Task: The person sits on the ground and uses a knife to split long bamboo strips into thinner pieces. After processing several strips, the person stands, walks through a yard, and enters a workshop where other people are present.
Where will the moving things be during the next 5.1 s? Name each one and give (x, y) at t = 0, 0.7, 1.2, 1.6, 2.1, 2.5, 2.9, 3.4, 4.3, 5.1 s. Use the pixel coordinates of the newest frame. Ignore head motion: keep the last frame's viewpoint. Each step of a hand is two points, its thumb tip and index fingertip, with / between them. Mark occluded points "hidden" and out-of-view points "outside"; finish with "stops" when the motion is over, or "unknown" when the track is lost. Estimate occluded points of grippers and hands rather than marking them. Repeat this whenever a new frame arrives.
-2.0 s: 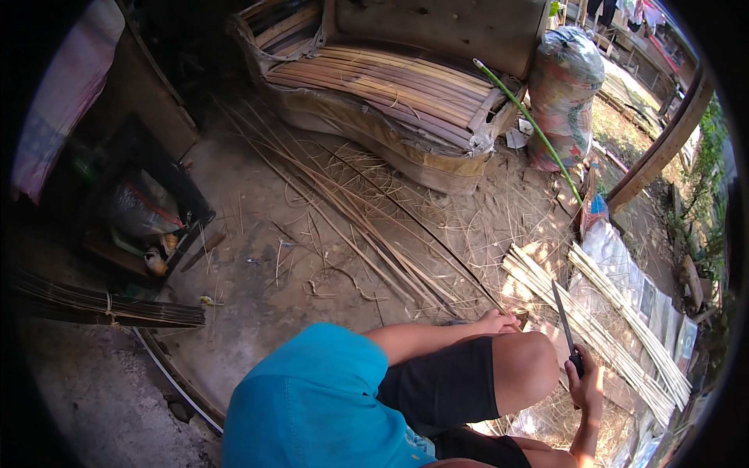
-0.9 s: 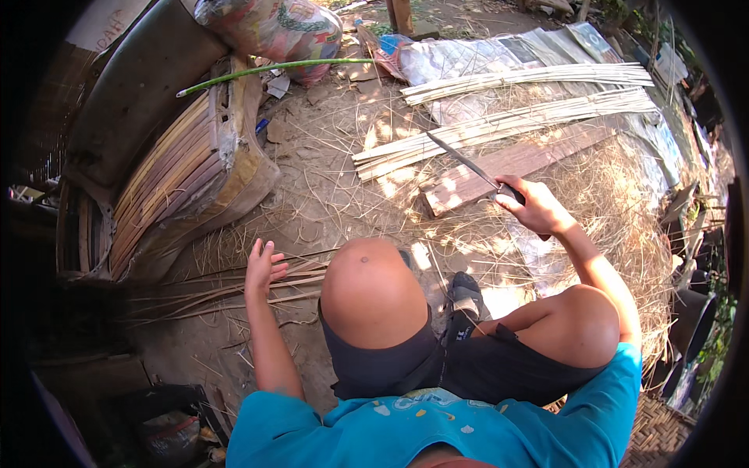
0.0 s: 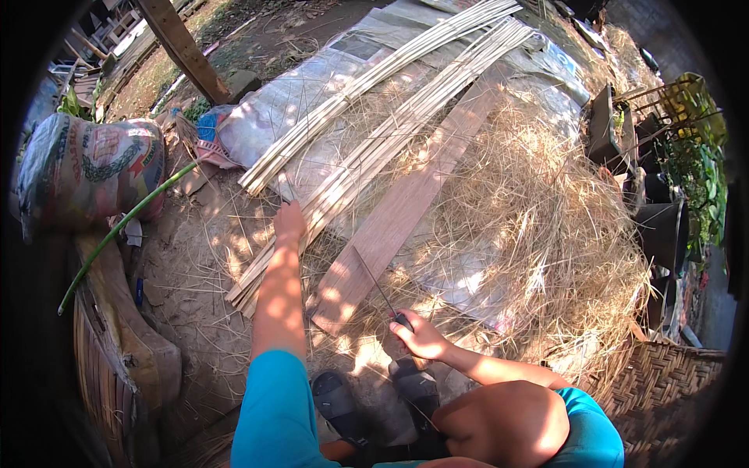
long knife with black handle: (383, 292) (361, 339) (372, 267) (359, 276) (324, 349) (306, 428) (407, 262) (389, 242) (348, 319) (337, 331)
long thin bamboo strip: (287, 191) (390, 207) (406, 200) (406, 198) (403, 203) (405, 202) (405, 219) (409, 211) (396, 213) (390, 227)
left hand: (296, 212)/(294, 205) (379, 213)/(377, 221) (407, 206)/(403, 205) (412, 196)/(403, 199) (408, 202)/(401, 205) (418, 199)/(406, 204) (344, 260)/(326, 261) (319, 333)/(318, 343) (312, 341)/(310, 350) (296, 363)/(296, 372)
right hand: (392, 325)/(391, 315) (373, 365)/(370, 356) (383, 334)/(382, 321) (382, 332)/(377, 331) (373, 366)/(366, 362) (376, 369)/(367, 376) (419, 302)/(422, 280) (405, 275)/(407, 259) (412, 280)/(415, 266) (389, 304)/(388, 288)

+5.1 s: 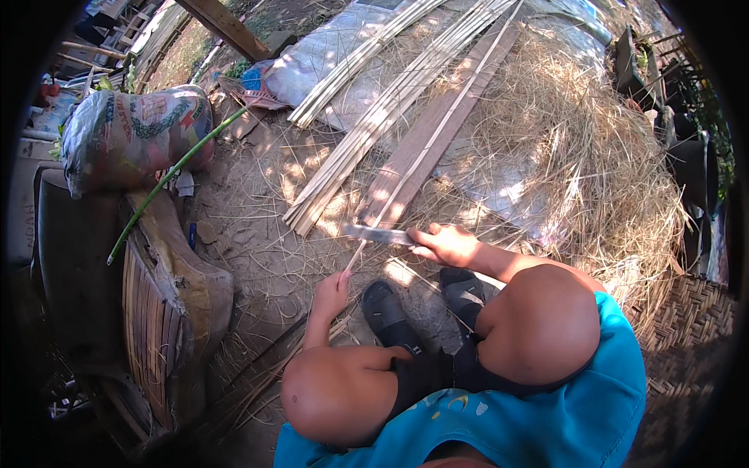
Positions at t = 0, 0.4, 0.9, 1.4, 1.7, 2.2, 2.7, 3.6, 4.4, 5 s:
long knife with black handle: (389, 236) (397, 221) (503, 115) (433, 149) (547, 109) (413, 189) (388, 240) (447, 149) (481, 128) (405, 196)
long thin bamboo strip: (433, 138) (421, 159) (399, 192) (407, 179) (388, 204) (390, 200) (392, 205) (384, 218) (381, 217) (376, 221)
left hand: (349, 275)/(348, 288) (345, 278)/(344, 290) (329, 290)/(326, 299) (348, 274)/(340, 281) (311, 313)/(308, 320) (326, 292)/(325, 300) (350, 271)/(341, 276) (343, 270)/(344, 282) (352, 256)/(345, 262) (348, 266)/(346, 277)
right hand: (437, 206)/(436, 194) (432, 235)/(424, 218) (501, 145)/(504, 145) (453, 171)/(456, 159) (537, 123)/(541, 127) (439, 209)/(437, 192) (421, 259)/(413, 243) (466, 173)/(467, 163) (492, 153)/(495, 145) (439, 208)/(437, 191)

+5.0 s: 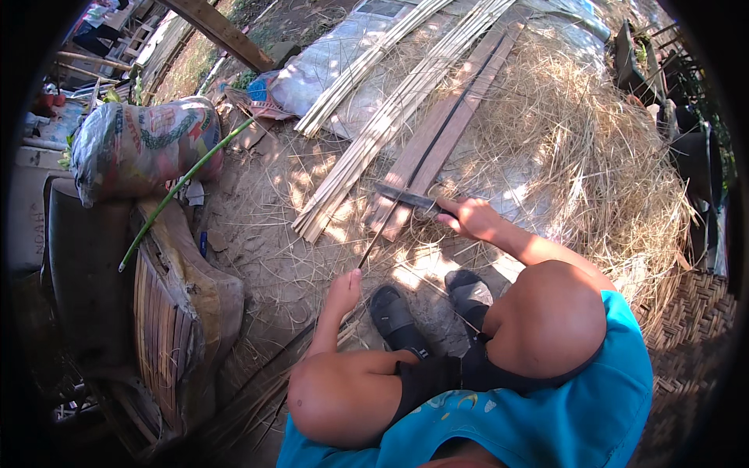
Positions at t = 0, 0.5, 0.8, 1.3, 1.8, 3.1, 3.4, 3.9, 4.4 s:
long knife with black handle: (412, 199) (426, 182) (414, 192) (418, 200) (422, 173) (483, 135) (431, 178) (434, 172) (523, 109)
long thin bamboo strip: (384, 225) (384, 230) (379, 239) (375, 245) (364, 262) (367, 253) (370, 252) (354, 284) (342, 304)
left hand: (358, 269)/(355, 279) (363, 272)/(354, 277) (365, 258)/(362, 267) (362, 262)/(362, 275) (360, 266)/(361, 278) (365, 254)/(362, 264) (371, 255)/(369, 266) (364, 271)/(363, 278) (351, 291)/(346, 296)
right hand: (446, 210)/(444, 194) (449, 206)/(449, 188) (440, 214)/(440, 199) (449, 216)/(447, 199) (446, 195)/(446, 181) (494, 161)/(497, 157) (450, 209)/(448, 193) (457, 198)/(457, 184) (523, 128)/(528, 128)

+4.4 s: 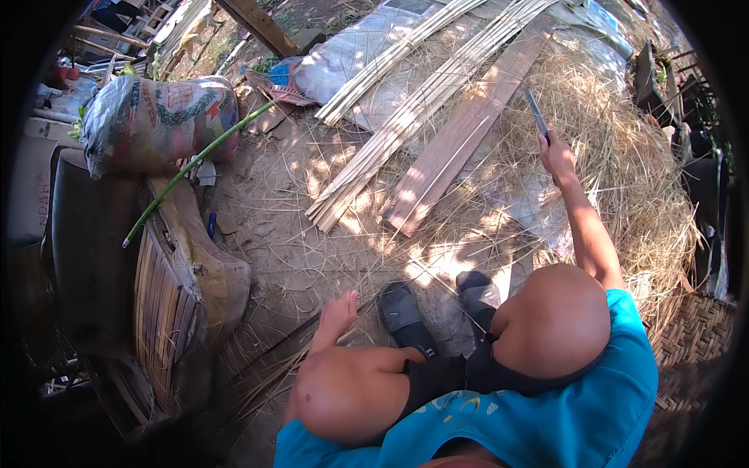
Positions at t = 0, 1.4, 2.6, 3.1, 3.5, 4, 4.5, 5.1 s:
long knife with black handle: (538, 118) (409, 248) (417, 212) (475, 163) (473, 165) (478, 178) (453, 194) (406, 228)
long thin bamboo strip: (348, 302) (356, 277) (356, 277) (325, 314) (295, 242) (383, 130) (353, 74) (468, 124)
left hand: (357, 289)/(351, 294) (366, 261)/(366, 277) (378, 249)/(375, 260) (349, 291)/(344, 294) (304, 245)/(299, 238) (382, 140)/(378, 133) (356, 73)/(348, 76) (470, 124)/(466, 129)
right hand: (537, 137)/(541, 138) (457, 227)/(456, 210) (447, 233)/(444, 217) (490, 189)/(494, 176) (484, 192)/(488, 181) (489, 208)/(492, 195) (466, 230)/(474, 217) (448, 268)/(441, 254)

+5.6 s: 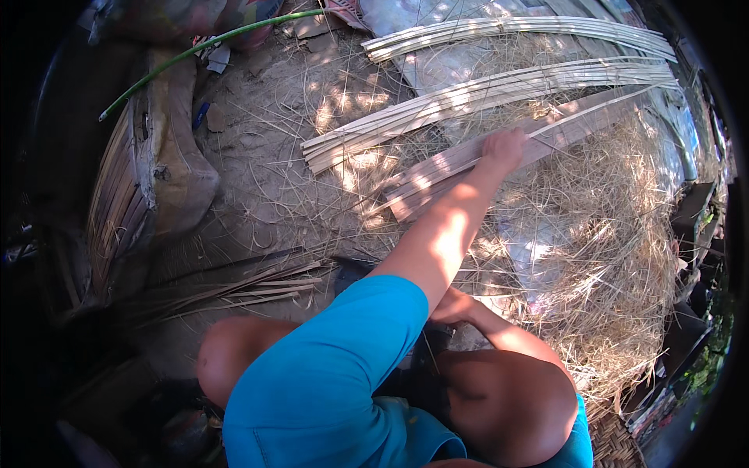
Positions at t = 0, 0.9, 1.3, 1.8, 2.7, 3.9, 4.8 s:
long knife with black handle: (355, 266) (324, 301) (503, 185) (531, 165) (428, 204) (434, 198) (461, 196)
long thin bamboo strip: (524, 138) (523, 138) (511, 159) (521, 156) (508, 167) (440, 180) (445, 183)
left hand: (527, 140)/(519, 143) (531, 146)/(517, 147) (399, 197)/(377, 186) (369, 226)/(363, 228) (367, 225)/(355, 230) (311, 244)/(308, 255) (325, 236)/(316, 244)
right hand: (423, 283)/(416, 270) (404, 304)/(397, 292) (511, 239)/(522, 211) (528, 194)/(536, 186) (475, 226)/(482, 211) (460, 229)/(460, 213) (471, 233)/(480, 216)

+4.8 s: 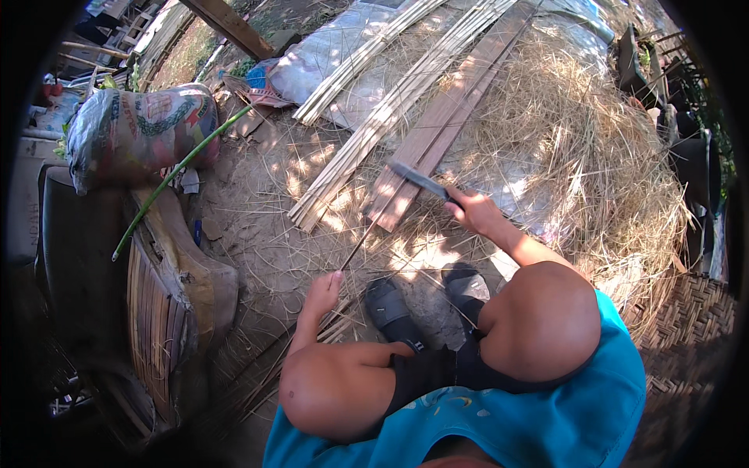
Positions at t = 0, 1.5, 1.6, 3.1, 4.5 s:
long knife with black handle: (425, 183) (396, 234) (404, 222) (491, 108) (394, 212)
long thin bamboo strip: (406, 179) (389, 203) (391, 200) (362, 251) (356, 241)
left hand: (340, 272)/(336, 284) (359, 262)/(358, 273) (357, 268)/(356, 279) (325, 299)/(321, 309) (341, 261)/(339, 274)
right hand: (450, 205)/(449, 188) (443, 211)/(440, 197) (450, 202)/(448, 188) (495, 137)/(499, 135) (442, 193)/(440, 180)

